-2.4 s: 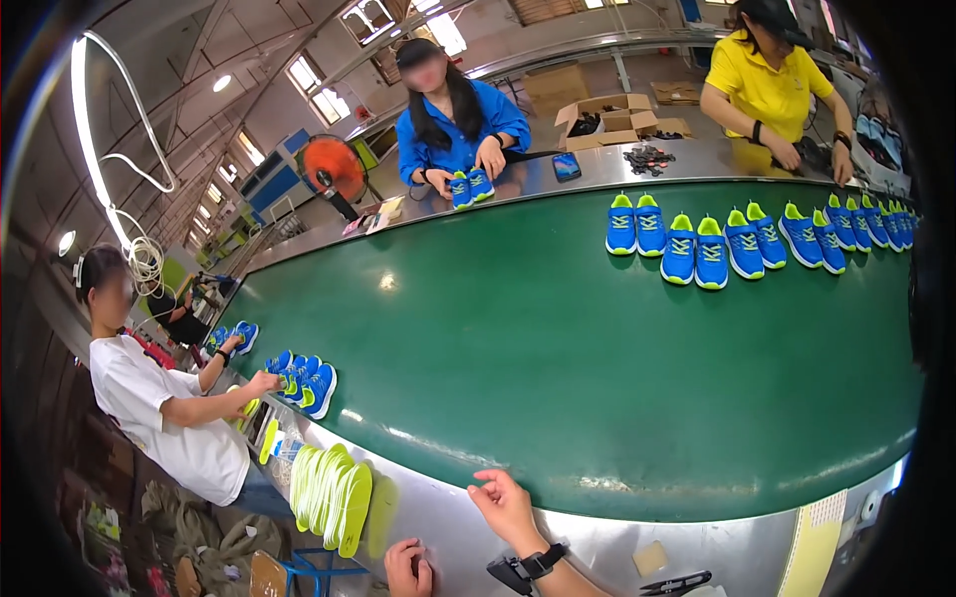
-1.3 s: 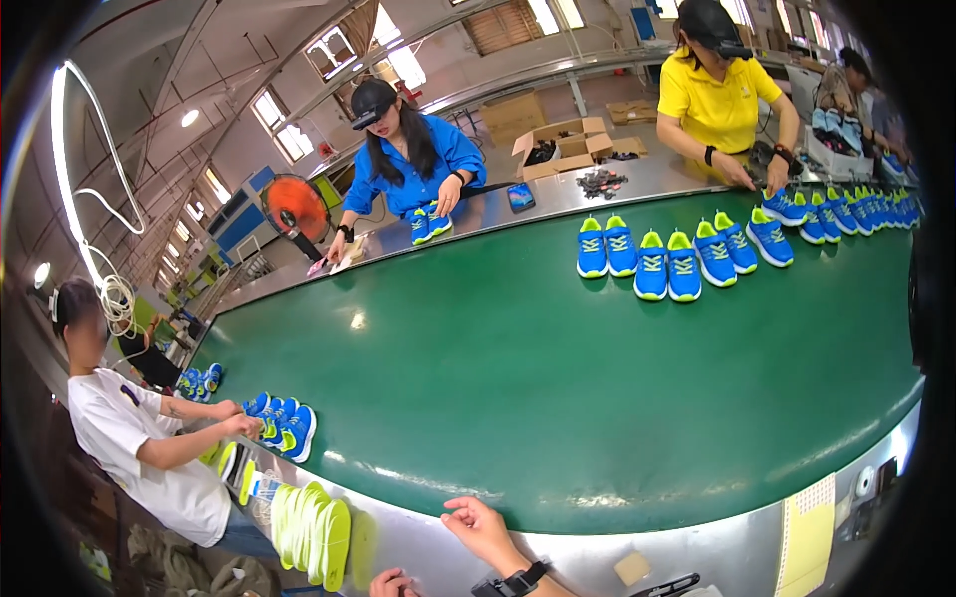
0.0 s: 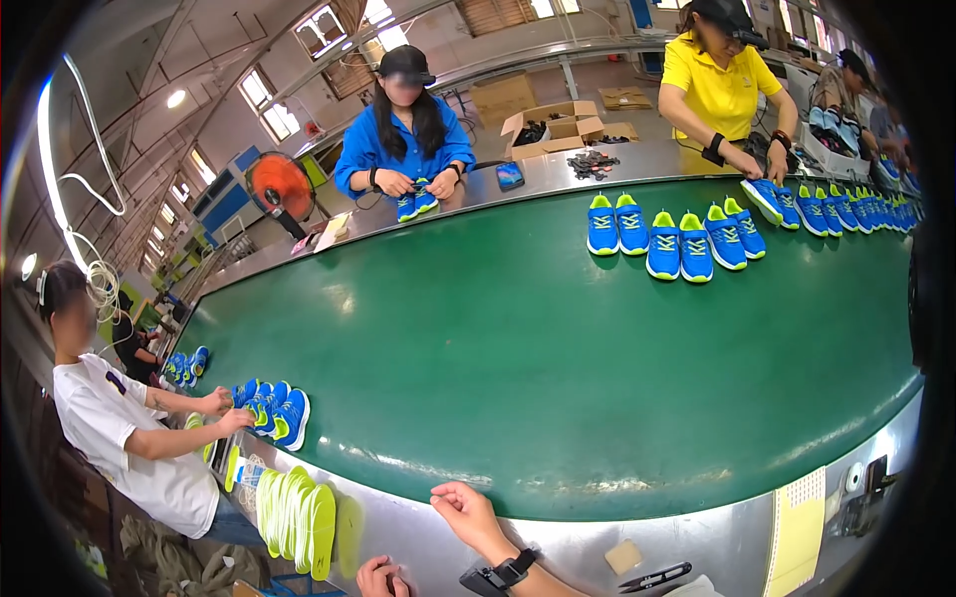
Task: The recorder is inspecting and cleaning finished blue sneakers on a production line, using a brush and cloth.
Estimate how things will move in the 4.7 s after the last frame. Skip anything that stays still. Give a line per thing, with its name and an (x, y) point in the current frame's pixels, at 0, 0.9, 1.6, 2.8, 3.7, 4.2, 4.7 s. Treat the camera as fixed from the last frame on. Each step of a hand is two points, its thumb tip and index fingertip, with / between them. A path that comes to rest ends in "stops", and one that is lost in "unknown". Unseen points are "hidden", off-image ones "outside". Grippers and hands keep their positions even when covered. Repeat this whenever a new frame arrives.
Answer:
blue sneaker with lime lining: (293, 419) (293, 419) (293, 419) (293, 419) (293, 419) (330, 415) (354, 412)
blue sneaker with lime lining: (275, 410) (275, 410) (275, 410) (275, 410) (275, 410) (298, 402) (326, 410)
right hand: (433, 500)/(434, 493) (414, 490)/(416, 489) (435, 498)/(436, 490) (523, 520)/(524, 512) (519, 539)/(519, 535) (511, 549)/(511, 546) (499, 549)/(500, 545)

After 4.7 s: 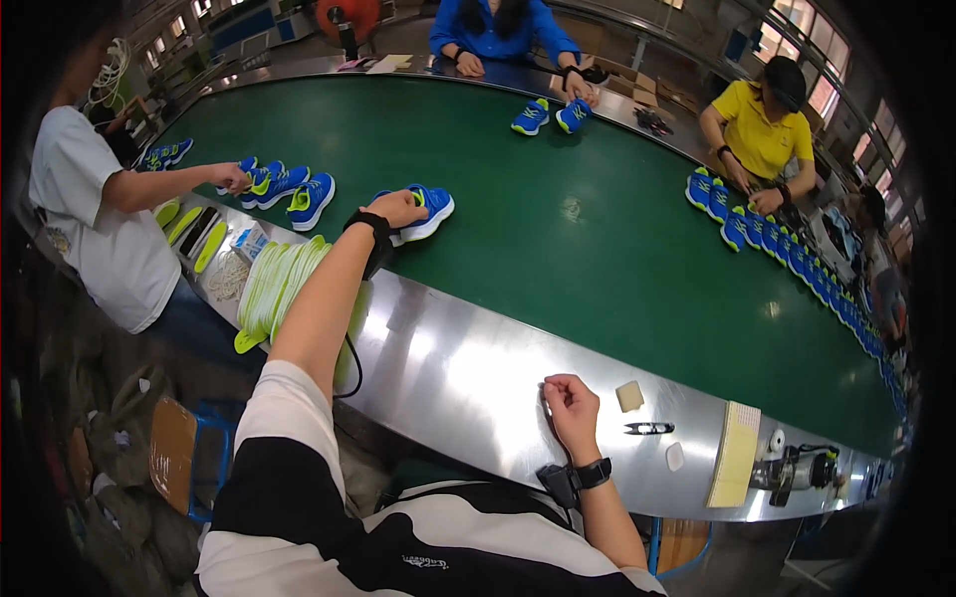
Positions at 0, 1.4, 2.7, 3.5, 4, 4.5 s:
blue sneaker with lime lining: (424, 213) (555, 419) (574, 373) (550, 402) (555, 363) (552, 377)
blue sneaker with lime lining: (397, 200) (514, 387) (502, 352) (491, 386) (498, 350) (502, 375)
left hand: (428, 216)/(412, 208) (537, 482)/(529, 448) (481, 400)/(467, 357) (474, 377)/(474, 359) (462, 346)/(483, 338) (460, 392)/(468, 374)
right hand: (548, 387)/(547, 384) (615, 325)/(631, 309) (584, 419)/(604, 365) (577, 398)/(585, 373) (585, 368)/(580, 346) (526, 414)/(511, 402)

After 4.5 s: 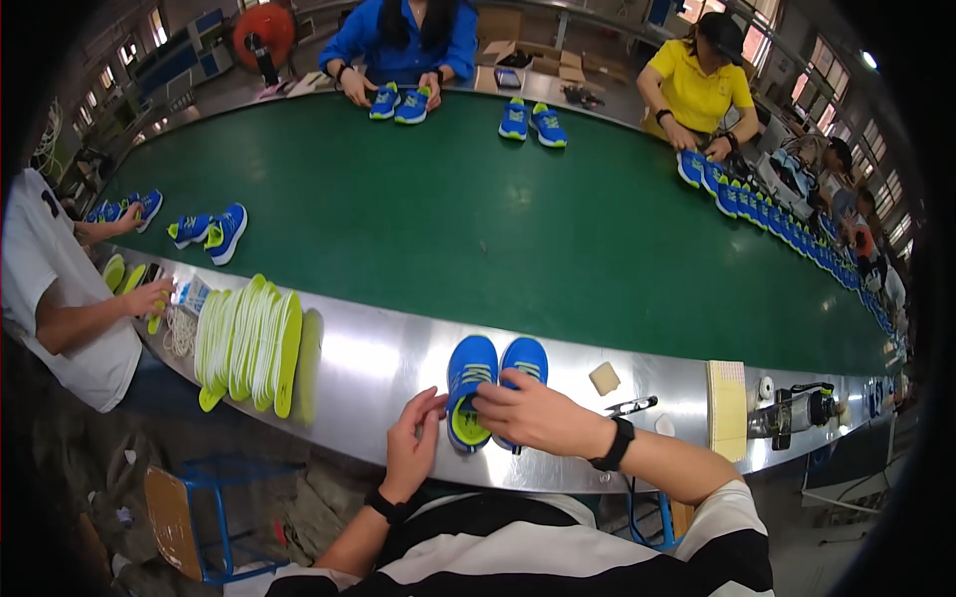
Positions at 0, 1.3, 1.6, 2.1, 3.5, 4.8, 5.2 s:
blue sneaker with lime lining: (523, 373) (680, 173) stops
blue sneaker with lime lining: (471, 391) (632, 142) stops
blue sneaker with lime lining: (226, 234) (226, 234) (226, 234) (226, 234) (226, 234) (248, 242) (279, 203)
blue sneaker with lime lining: (191, 230) (191, 230) (191, 230) (191, 230) (191, 230) (231, 222) (256, 193)
left hand: (432, 414)/(435, 392) (441, 431)/(445, 422) (423, 431)/(427, 423) (412, 431)/(417, 426) (432, 429)/(435, 421) (226, 273)/(212, 262) (278, 217)/(251, 222)
right hand: (506, 424)/(487, 414) (695, 558)/(660, 492) (797, 455)/(728, 433) (814, 442)/(746, 419) (785, 405)/(740, 398) (618, 258)/(626, 286) (471, 311)/(493, 312)

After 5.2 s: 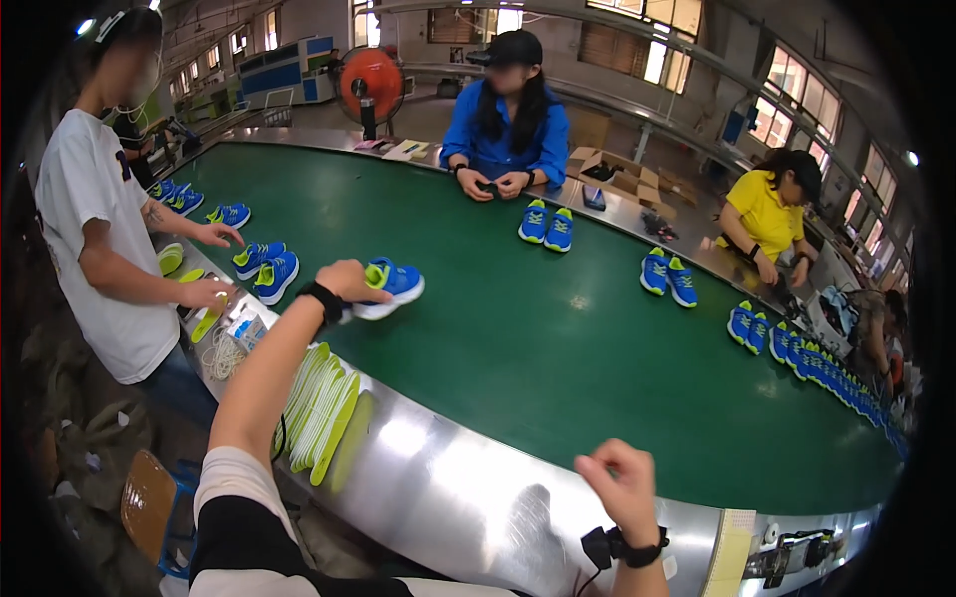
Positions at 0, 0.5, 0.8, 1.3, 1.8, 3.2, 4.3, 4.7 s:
blue sneaker with lime lining: (391, 290) (546, 513) (561, 497) (578, 519) (546, 518) (543, 494) outside outside
blue sneaker with lime lining: (375, 275) (494, 503) (503, 484) (502, 500) (485, 506) (499, 469) stops
tan rubber cleaning block: (639, 527) (639, 527) (639, 527) (639, 527) (639, 527) (639, 527) outside outside
left hand: (389, 305)/(355, 295) (481, 522)/(467, 495) (479, 511)/(488, 489) (479, 529)/(475, 492) (459, 501)/(461, 478) (507, 552)/(531, 530) outside outside
right hand: (579, 473)/(595, 476) (545, 539)/(573, 509) (562, 529)/(560, 504) (565, 549)/(604, 508) (557, 532)/(592, 493) (630, 530)/(636, 515) outside outside

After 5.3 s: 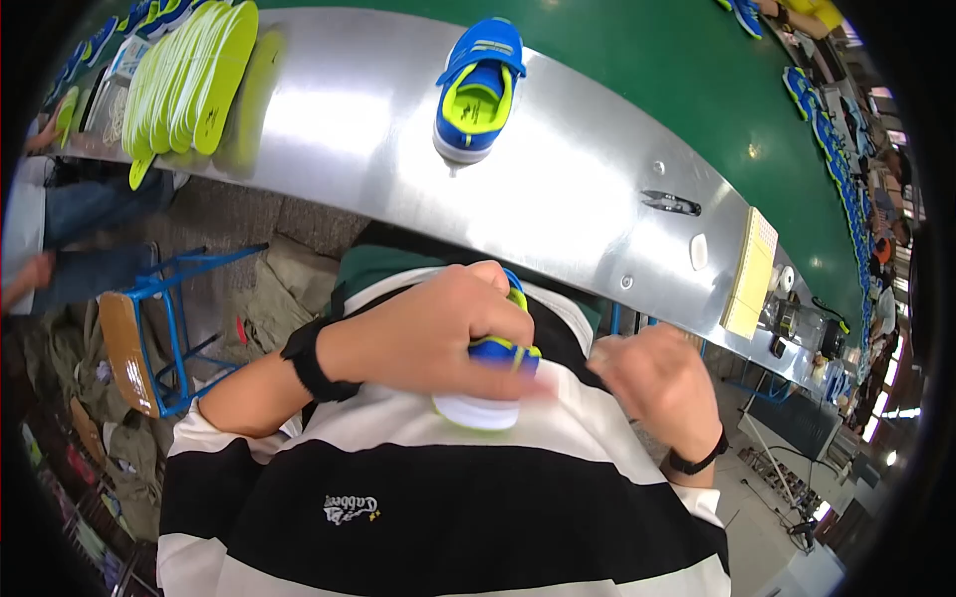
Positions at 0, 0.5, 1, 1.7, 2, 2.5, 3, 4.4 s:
blue sneaker with lime lining: (490, 366) (568, 135) (568, 135) (568, 135) (568, 135) (568, 135) (565, 127) hidden
blue sneaker with lime lining: (478, 90) (478, 90) (479, 271) (479, 350) (419, 98) (492, 112) (495, 99) hidden
tan rubber cleaning block: (589, 341) (611, 316) (609, 295) (575, 357) (629, 246) (693, 211) stops
left hand: (533, 409)/(502, 367) (487, 192)/(522, 144) (467, 304)/(474, 260) (481, 409)/(477, 359) (446, 226)/(449, 186) (463, 201)/(478, 154) (417, 170)/(413, 153) (413, 163)/(408, 160)
right hand: (600, 386)/(600, 367) (592, 327)/(610, 305) (568, 322)/(590, 279) (572, 360)/(581, 338) (615, 254)/(630, 249) (688, 217)/(708, 207) (526, 150)/(518, 138) (481, 25)/(471, 21)

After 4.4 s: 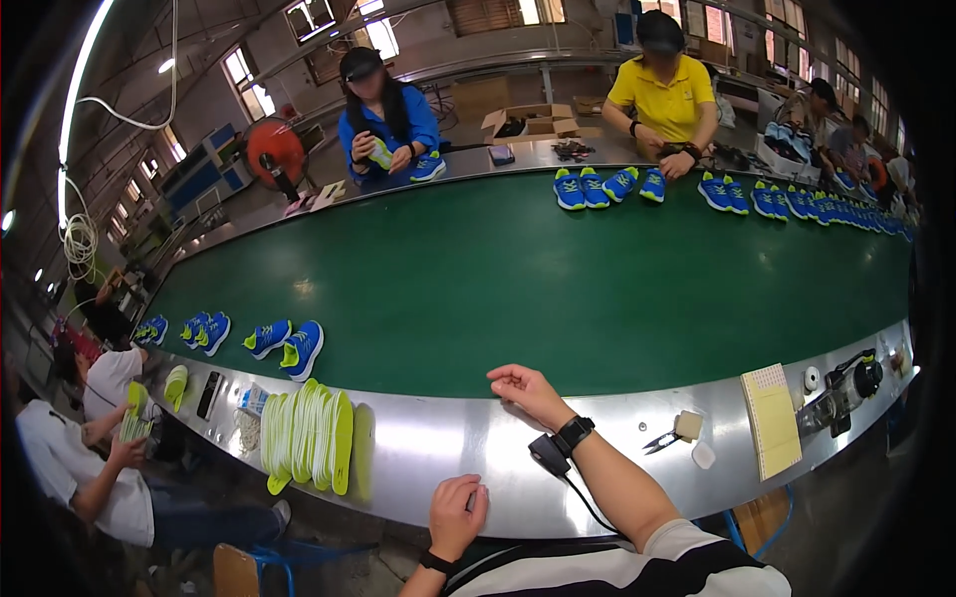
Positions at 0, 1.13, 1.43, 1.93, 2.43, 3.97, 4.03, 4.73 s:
right hand: (496, 390)/(490, 387) (486, 401)/(484, 398) (486, 401)/(483, 399) (487, 400)/(484, 398) (485, 400)/(483, 399) (484, 400)/(482, 396) (483, 399)/(480, 394) (509, 364)/(508, 356)

